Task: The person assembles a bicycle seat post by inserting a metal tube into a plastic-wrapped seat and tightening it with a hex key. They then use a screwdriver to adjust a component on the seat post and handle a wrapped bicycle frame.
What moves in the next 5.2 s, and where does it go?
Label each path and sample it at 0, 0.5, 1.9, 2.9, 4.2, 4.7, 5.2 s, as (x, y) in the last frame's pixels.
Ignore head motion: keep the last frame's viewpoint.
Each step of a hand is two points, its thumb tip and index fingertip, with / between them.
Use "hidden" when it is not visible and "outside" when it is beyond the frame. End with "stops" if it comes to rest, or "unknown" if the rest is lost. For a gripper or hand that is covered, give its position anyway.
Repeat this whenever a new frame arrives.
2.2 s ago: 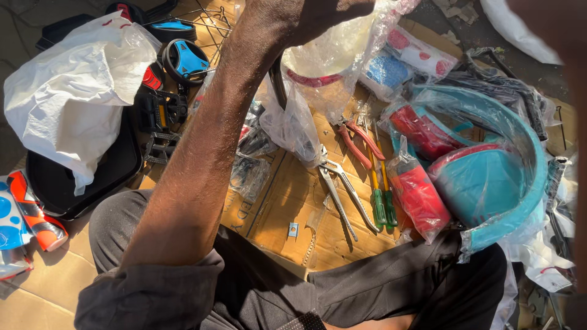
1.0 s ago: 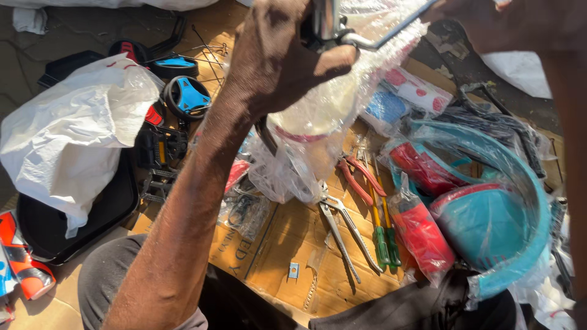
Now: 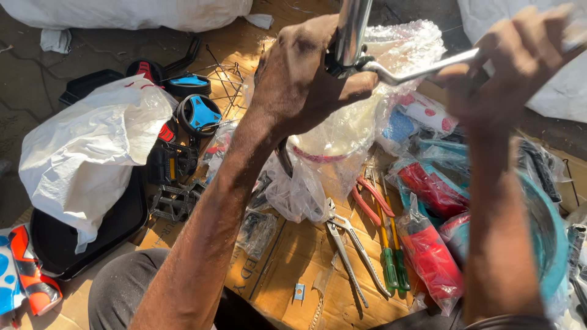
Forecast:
plastic-wrapped bicycle seat with metal post: (338, 124) (355, 133) (351, 129) (349, 128) (348, 128) (358, 129) (353, 138)
metal offset ring wrench: (445, 63) (469, 65) (429, 89) (438, 85) (413, 94) (446, 50) (447, 56)
left hand: (373, 81)/(340, 56) (392, 94)/(362, 58) (381, 86)/(347, 67) (378, 90)/(347, 73) (382, 89)/(353, 62) (396, 87)/(366, 35) (386, 88)/(351, 60)
right hand: (417, 75)/(433, 94) (478, 81)/(519, 63) (428, 80)/(449, 96) (438, 90)/(457, 96) (423, 91)/(434, 108) (500, 51)/(481, 38) (478, 57)/(492, 28)

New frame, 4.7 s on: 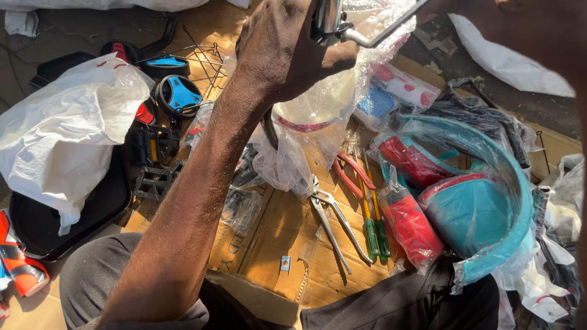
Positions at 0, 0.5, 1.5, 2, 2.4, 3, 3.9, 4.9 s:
plastic-wrapped bicycle seat with metal post: (321, 96) (316, 104) (311, 105) (225, 75) hidden hidden hidden hidden
metal offset ring wrench: (404, 20) (402, 21) (384, 106) (322, 200) (304, 194) (324, 180) (314, 202) (314, 202)
teal curved mudguard in plastic: (509, 165) (509, 165) (509, 165) (509, 165) (509, 165) (509, 165) outside (577, 234)
black metal carrier rack: (477, 119) (477, 119) (477, 119) (477, 119) (477, 119) (477, 119) (477, 119) (460, 113)
clear plastic bag: (477, 119) (477, 119) (477, 119) (477, 119) (477, 119) (477, 119) (477, 119) (444, 107)
left hand: (353, 53)/(322, 2) (343, 53)/(309, 28) (353, 75)/(312, 19) (162, 52)/(163, 16) (156, 81)/(157, 78) (253, 129)/(249, 118) (289, 161)/(286, 144) (282, 158)/(283, 149)
right hand: (449, 17)/(433, 6) (432, 26)/outside (393, 106)/(395, 115) (324, 205)/(329, 194) (318, 205)/(324, 197) (321, 206)/(330, 196) outside (477, 137)/(482, 128)

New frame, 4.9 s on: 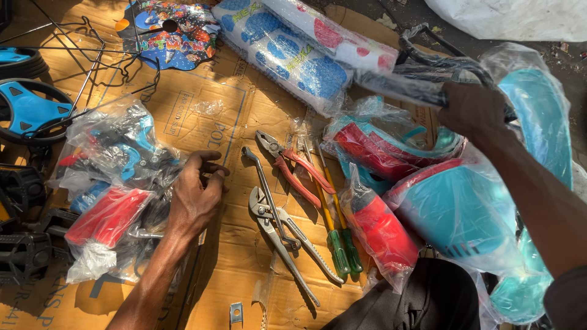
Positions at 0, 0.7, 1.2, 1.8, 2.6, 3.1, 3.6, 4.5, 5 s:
black metal carrier rack: (431, 90) (350, 97) (219, 119) (212, 115) (211, 116) (211, 116) (211, 116) (211, 116) (222, 131)
clear plastic bag: (417, 89) (332, 122) (216, 114) (265, 179) (271, 231) hidden hidden hidden hidden
bubble-wrapped blue patterned cushion: (283, 53) (283, 53) (283, 53) (283, 53) (283, 53) (283, 53) (283, 53) (280, 33) (200, 140)
left hand: (217, 172)/(217, 156) (196, 159)/(235, 157) (204, 180)/(208, 185) (209, 161)/(213, 143) (274, 177)/(280, 155) (170, 171)/(178, 162) (216, 170)/(222, 163) (202, 145)/(204, 170) (69, 145)/(150, 121)
right hand: (444, 111)/(449, 100) (435, 3)/(412, 13) (246, 231)/(242, 195) (358, 181)/(327, 151) (291, 219)/(287, 196) (338, 312)/(350, 310) (338, 305)/(338, 304) (302, 41)/(319, 38) (284, 168)/(264, 160)

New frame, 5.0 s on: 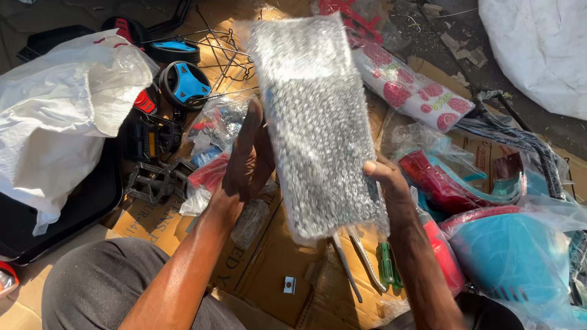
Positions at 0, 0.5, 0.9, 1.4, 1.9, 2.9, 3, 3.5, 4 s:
black metal carrier rack: (321, 129) (330, 142) (370, 162) (316, 122) stops
bubble-wrapped blue patterned cushion: (316, 128) (272, 162) (300, 181) (287, 170) (292, 178) (299, 180) (298, 180) (302, 184) (301, 185)
left hand: (253, 110)/(290, 108) (233, 109)/(268, 109) (284, 151)/(290, 163) (276, 121)/(281, 124) (291, 136)/(274, 130) (300, 132)/(288, 135) (300, 133)/(291, 137) (306, 136)/(299, 138) (303, 135)/(298, 138)
right hand: (369, 163)/(348, 157) (353, 222)/(342, 205) (415, 167)/(397, 146) (305, 128)/(314, 114) (311, 133)/(316, 130) (337, 124)/(341, 123) (328, 128)/(329, 127) (324, 133)/(334, 134) (331, 135)/(338, 132)

